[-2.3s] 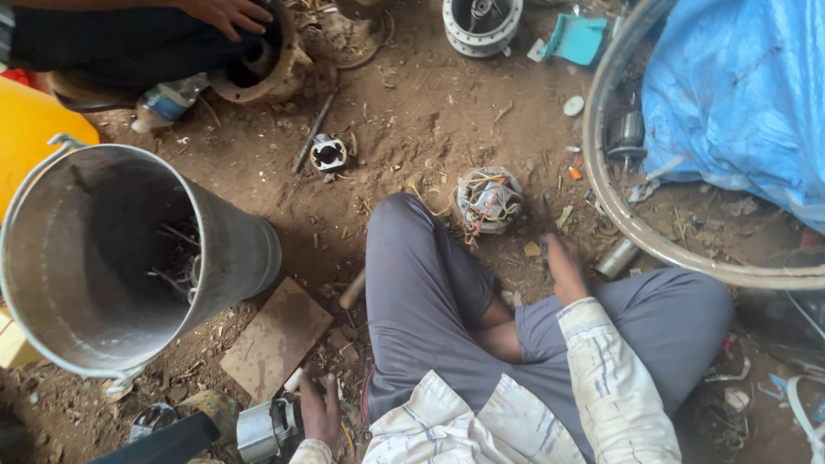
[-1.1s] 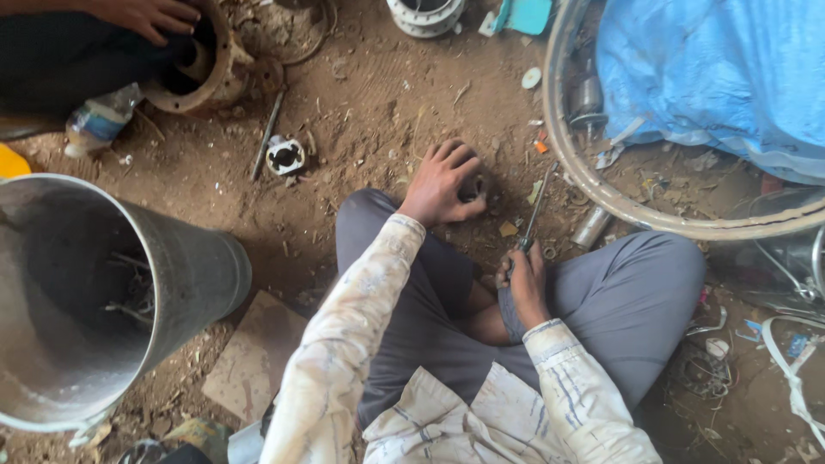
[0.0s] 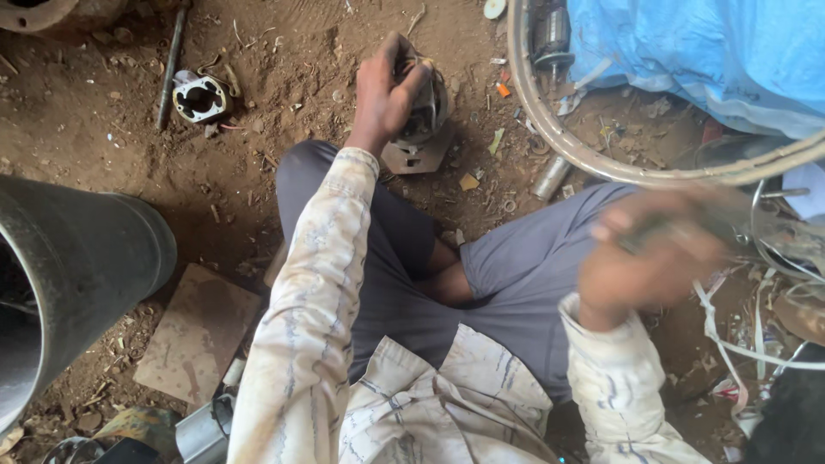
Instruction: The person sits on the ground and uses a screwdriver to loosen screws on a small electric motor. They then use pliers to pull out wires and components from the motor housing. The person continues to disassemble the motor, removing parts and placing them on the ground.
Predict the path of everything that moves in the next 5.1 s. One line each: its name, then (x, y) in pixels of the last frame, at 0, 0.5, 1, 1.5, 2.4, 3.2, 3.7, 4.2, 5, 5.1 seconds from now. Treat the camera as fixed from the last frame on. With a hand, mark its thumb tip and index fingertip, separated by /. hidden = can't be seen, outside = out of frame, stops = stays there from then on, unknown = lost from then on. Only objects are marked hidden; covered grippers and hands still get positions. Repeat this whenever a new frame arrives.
small electric motor with wires: (419, 101) (419, 102) (418, 107) (422, 106) (428, 83) (422, 81) (420, 78) (420, 73) (419, 84) (421, 80)
green-handled screwdriver: (670, 228) (651, 226) (665, 242) (645, 231) (553, 196) (560, 210) (442, 162) (447, 169) (575, 231) (449, 179)
left hand: (426, 64)/(408, 60) (423, 53)/(404, 47) (422, 70)/(405, 63) (428, 66)/(408, 55) (432, 54)/(414, 54) (424, 53)/(408, 48) (421, 49)/(405, 46) (420, 46)/(401, 36) (418, 53)/(403, 51) (420, 52)/(401, 39)
right hand: (662, 234)/(649, 197) (568, 243)/(554, 240) (569, 249)/(547, 254) (553, 237)/(537, 232) (517, 207)/(512, 205) (479, 178)/(482, 183) (487, 177)/(491, 190) (447, 193)/(448, 202) (499, 188)/(497, 192) (448, 206)/(449, 209)

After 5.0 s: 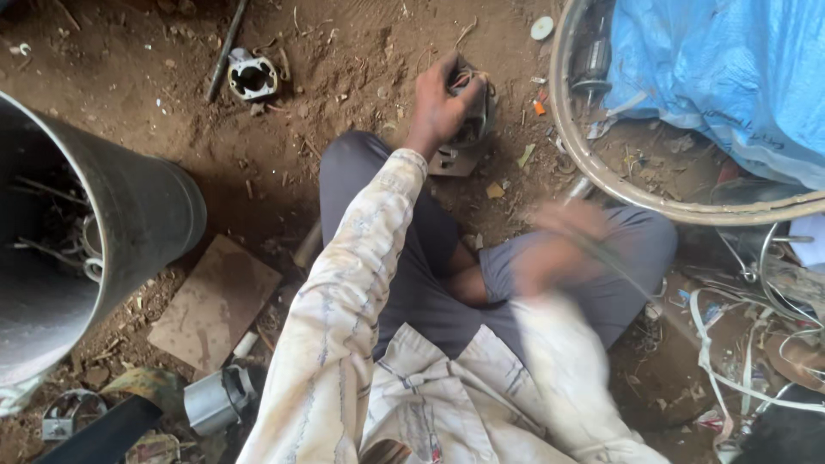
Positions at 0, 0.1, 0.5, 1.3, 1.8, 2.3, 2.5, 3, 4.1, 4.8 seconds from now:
small electric motor with wires: (468, 108) (470, 106) (464, 147) (479, 147) (487, 147) (489, 146) (488, 145) (486, 145) (492, 135) (483, 142)
green-handled screwdriver: (612, 262) (492, 199) (535, 224) (535, 226) (533, 226) (535, 225) (537, 227) (536, 227) (530, 200) (531, 205)
left hand: (481, 82)/(466, 78) (484, 81)/(466, 67) (498, 160)/(483, 134) (501, 148)/(493, 134) stops
right hand: (545, 213)/(541, 217) (488, 224)/(487, 227) (545, 239)/(541, 260) (545, 231)/(544, 235) (545, 233)/(541, 240) (545, 232)/(542, 244) (547, 235)/(543, 249) (547, 233)/(541, 249) (529, 227)/(532, 225) (536, 226)/(544, 222)

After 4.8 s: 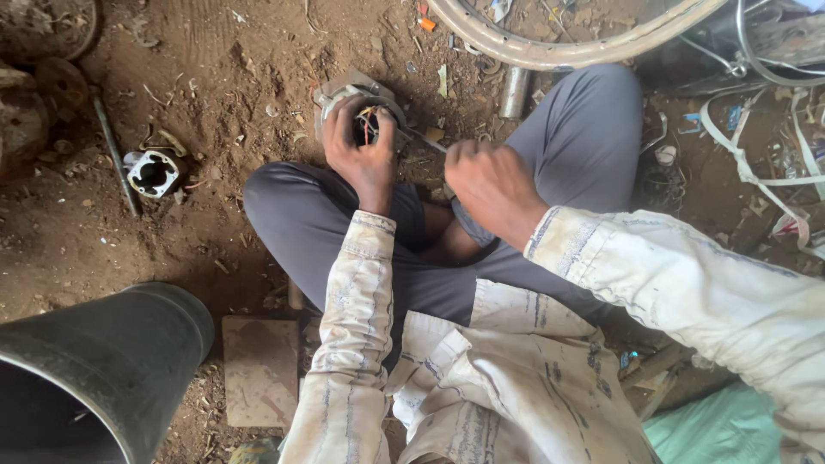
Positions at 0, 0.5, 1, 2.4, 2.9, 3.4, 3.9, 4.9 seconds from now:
small electric motor with wires: (360, 119) (361, 122) (361, 121) (365, 125) (371, 124) (370, 127) (371, 131) (358, 122)
green-handled screwdriver: (443, 150) (443, 148) (450, 147) (453, 157) (446, 157) (453, 170) (450, 169) (443, 150)
left hand: (379, 110)/(367, 98) (381, 113)/(366, 101) (382, 112)/(361, 100) (380, 117)/(367, 106) (375, 120)/(363, 110) (368, 126)/(356, 111) (369, 127)/(357, 114) (380, 114)/(365, 104)
right hand: (461, 167)/(466, 158) (455, 163)/(460, 156) (453, 161)/(468, 157) (464, 169)/(470, 163) (465, 184)/(461, 165) (460, 188)/(467, 181) (462, 188)/(463, 161) (450, 163)/(477, 159)

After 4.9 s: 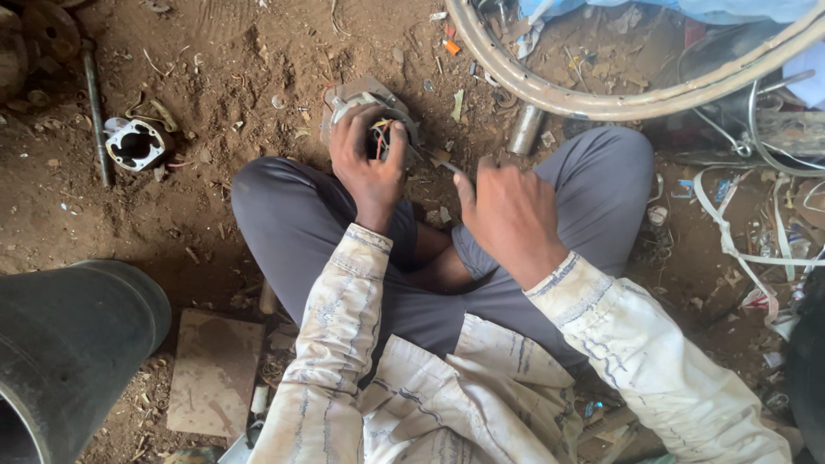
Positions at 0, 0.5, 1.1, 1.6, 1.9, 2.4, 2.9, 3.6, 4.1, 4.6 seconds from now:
small electric motor with wires: (371, 129) (367, 125) (360, 124) (363, 126) (364, 124) (363, 123) (362, 124) (362, 123) (353, 126) (351, 127)
green-handled screwdriver: (455, 170) (453, 162) (443, 150) (449, 150) (443, 137) (451, 137) (437, 131) (438, 131) (448, 133) (452, 132)
right hand: (460, 185)/(488, 183) (474, 180)/(472, 170) (464, 170)/(465, 133) (424, 132)/(436, 159) (419, 141)/(431, 153) (418, 141)/(424, 151) (423, 129)/(433, 153) (423, 135)/(436, 149) (419, 141)/(430, 150) (425, 140)/(425, 142)

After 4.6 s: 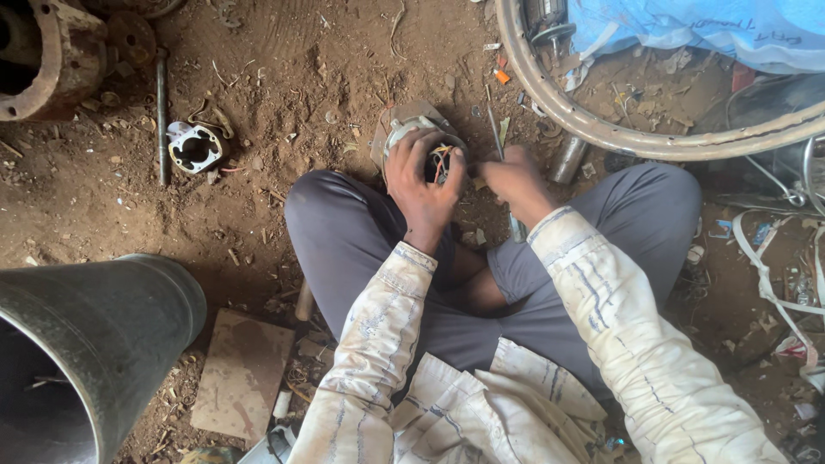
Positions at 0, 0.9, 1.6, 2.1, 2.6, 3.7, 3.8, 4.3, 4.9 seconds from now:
small electric motor with wires: (427, 153) (415, 154) (435, 184) (435, 184) (430, 153) (415, 166) (422, 162) (413, 145) (440, 149)
green-handled screwdriver: (503, 161) (510, 189) (553, 204) (579, 208) (606, 212) (572, 217) (574, 218) (563, 230) (484, 146)
left hand: (455, 151)/(441, 136) (452, 152)/(437, 138) (371, 265)/(419, 254) (336, 241)/(370, 214) (455, 192)/(485, 156) (462, 168)/(385, 134) (470, 162)/(389, 127) (438, 151)/(370, 119) (447, 169)/(408, 89)
right hand: (476, 165)/(474, 167) (483, 162)/(487, 168) (533, 162)/(534, 171) (620, 116)/(604, 129) (656, 143)/(634, 167) (559, 184)/(533, 186) (561, 183)/(536, 186) (550, 190)/(530, 190) (443, 190)/(462, 130)

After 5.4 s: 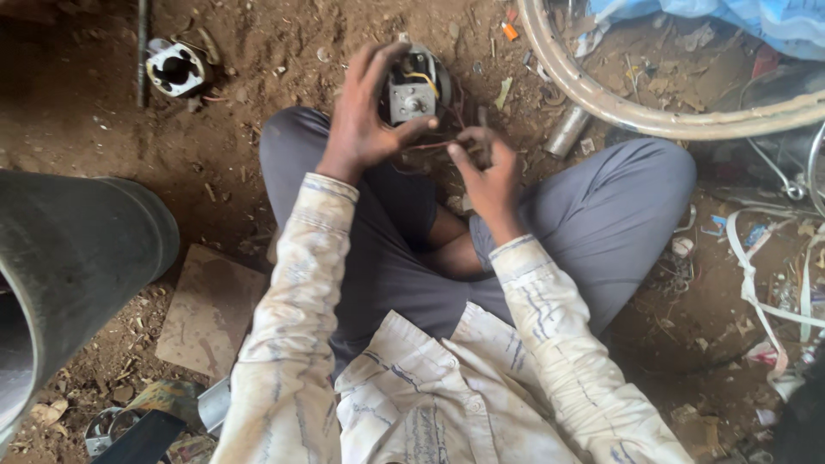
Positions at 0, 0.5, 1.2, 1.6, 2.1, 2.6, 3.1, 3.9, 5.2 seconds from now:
small electric motor with wires: (412, 89) (396, 83) (393, 68) (394, 63) (395, 70) (391, 84) (378, 96) (383, 101) (379, 92)
green-handled screwdriver: (486, 144) (494, 185) (481, 94) (477, 89) (483, 80) (458, 75) (456, 82) (460, 91) hidden
left hand: (436, 126)/(402, 44) (430, 112)/(385, 50) (430, 111)/(382, 44) (428, 110)/(381, 42) (426, 116)/(384, 47) (423, 119)/(383, 52) (418, 115)/(368, 54) (421, 127)/(381, 57) (414, 122)/(360, 39)
right hand: (453, 149)/(460, 139) (500, 164)/(497, 161) (481, 115)/(485, 97) (473, 111)/(478, 86) (512, 100)/(489, 71) (486, 94)/(480, 91) (466, 111)/(480, 99) (464, 101)/(490, 106) (440, 112)/(449, 111)

